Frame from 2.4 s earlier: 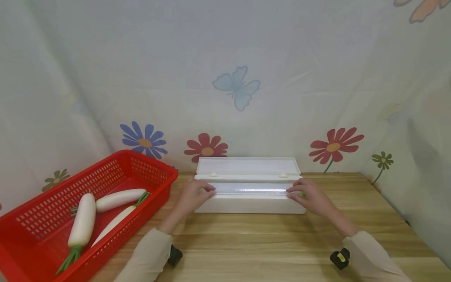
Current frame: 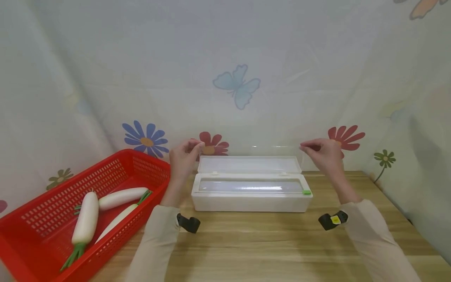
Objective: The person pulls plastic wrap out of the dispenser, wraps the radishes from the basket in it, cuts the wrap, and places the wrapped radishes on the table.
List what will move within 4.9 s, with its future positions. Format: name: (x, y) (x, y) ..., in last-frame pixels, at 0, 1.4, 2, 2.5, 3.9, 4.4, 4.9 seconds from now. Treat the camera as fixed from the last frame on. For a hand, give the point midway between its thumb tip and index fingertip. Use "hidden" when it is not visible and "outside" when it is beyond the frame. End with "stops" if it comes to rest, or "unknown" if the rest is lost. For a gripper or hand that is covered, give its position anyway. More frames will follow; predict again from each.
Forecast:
clear plastic wrap sheet: (252, 164) (252, 164) (253, 162) (255, 202) (251, 238) (251, 241) (251, 243)
left hand: (199, 143) (199, 150) (193, 144) (186, 211) (197, 273) (201, 270) (197, 267)
right hand: (295, 147) (299, 147) (311, 140) (328, 215) (298, 272) (295, 271) (292, 267)

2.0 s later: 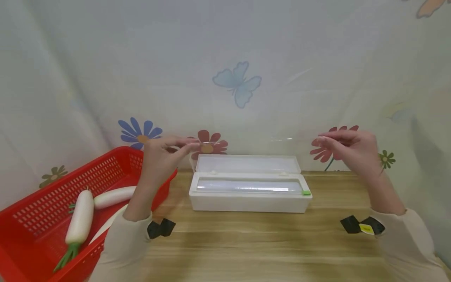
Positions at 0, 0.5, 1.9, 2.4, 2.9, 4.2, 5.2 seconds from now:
clear plastic wrap sheet: (254, 162) (255, 204) (250, 239) (250, 242) stops
left hand: (191, 143) (184, 213) (195, 275) (198, 272) (195, 269) (113, 209) unknown
right hand: (313, 140) (329, 217) (297, 274) (294, 273) (291, 269) stops

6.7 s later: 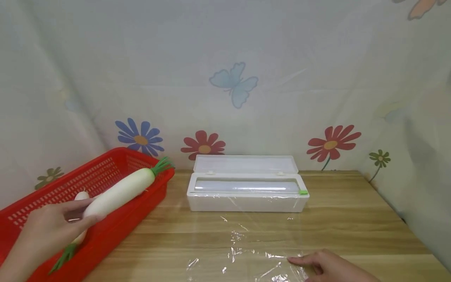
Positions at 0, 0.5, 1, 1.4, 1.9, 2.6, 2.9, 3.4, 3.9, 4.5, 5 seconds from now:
white radish with green leaves: (125, 190) (189, 202) (241, 227) (250, 235) (248, 237) stops
left hand: (95, 209) (163, 210) (213, 228) (224, 233) (223, 235) (221, 237) (219, 242) (220, 242) (203, 240) (197, 256) (197, 253)

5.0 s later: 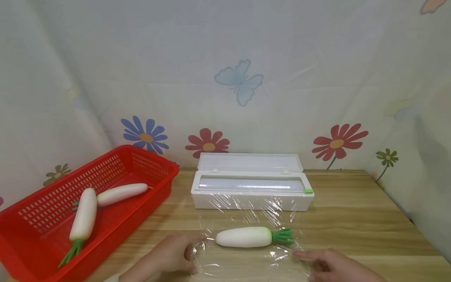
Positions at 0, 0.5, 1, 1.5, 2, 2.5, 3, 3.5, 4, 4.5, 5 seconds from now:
white radish with green leaves: (249, 237) (249, 237) (248, 234) (248, 227) (248, 226) stops
clear plastic wrap sheet: (251, 239) (251, 231) (251, 223) (251, 218) (250, 217) stops
left hand: (201, 251) (198, 245) (197, 228) (198, 206) (202, 202) (201, 201) (199, 205) (203, 204) (203, 205) (198, 195) (244, 190)
right hand: (293, 262) (299, 256) (300, 239) (293, 213) (289, 208) (292, 207) (287, 213) (287, 214) (287, 213) (307, 196) (300, 188)

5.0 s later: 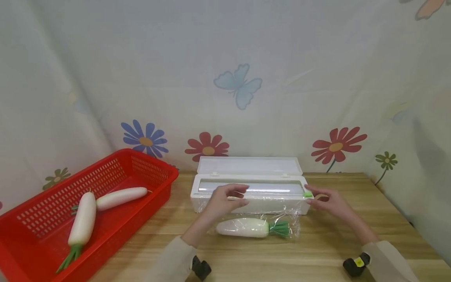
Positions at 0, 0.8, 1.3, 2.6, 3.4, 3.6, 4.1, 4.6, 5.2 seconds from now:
small green slide cutter: (308, 194) (308, 194) hidden hidden (197, 194) stops
left hand: (243, 193) (304, 192) (304, 192) (230, 192) (198, 191) (195, 192) (190, 192) (195, 207) (204, 212)
right hand: (300, 191) (300, 193) (299, 193) (299, 192) (300, 192) (299, 192) (302, 197) (291, 211) (284, 214)

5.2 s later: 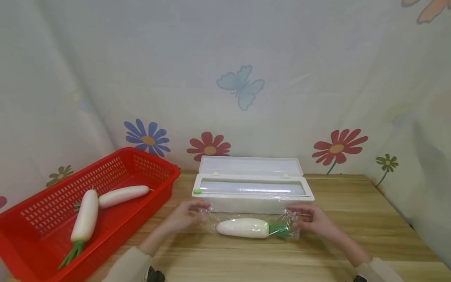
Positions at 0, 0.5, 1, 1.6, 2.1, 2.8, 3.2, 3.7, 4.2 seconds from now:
white radish with green leaves: (247, 228) (249, 240) (248, 240) (248, 241) (248, 241) (248, 246) (248, 239) stops
clear plastic wrap sheet: (249, 222) (251, 233) (250, 228) (251, 238) (251, 238) (252, 245) (251, 238) stops
left hand: (205, 211) (202, 220) (198, 207) (199, 222) (202, 225) (203, 238) (204, 231) stops
right hand: (285, 215) (288, 225) (291, 216) (295, 224) (286, 228) (289, 244) (289, 238) (287, 231) (286, 235)

